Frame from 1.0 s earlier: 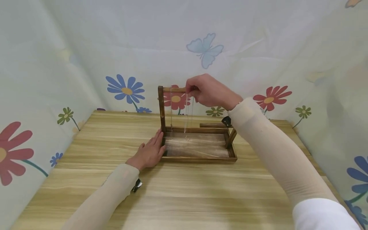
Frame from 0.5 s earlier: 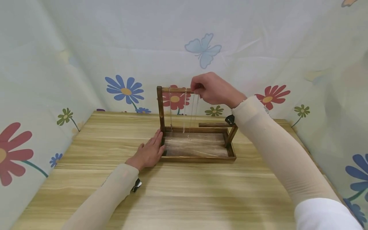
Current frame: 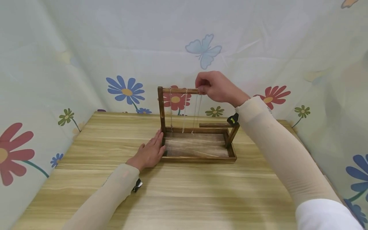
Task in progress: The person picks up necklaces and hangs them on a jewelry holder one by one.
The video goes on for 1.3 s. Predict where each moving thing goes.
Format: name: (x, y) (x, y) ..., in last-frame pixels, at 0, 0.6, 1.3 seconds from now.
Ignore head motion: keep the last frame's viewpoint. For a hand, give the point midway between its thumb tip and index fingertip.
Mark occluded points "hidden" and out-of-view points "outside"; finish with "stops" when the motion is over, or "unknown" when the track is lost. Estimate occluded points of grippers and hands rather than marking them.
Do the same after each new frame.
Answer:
thin silver necklace with small pendant: (196, 112) (202, 112) (213, 111)
right hand: (194, 90) (200, 89) (211, 90)

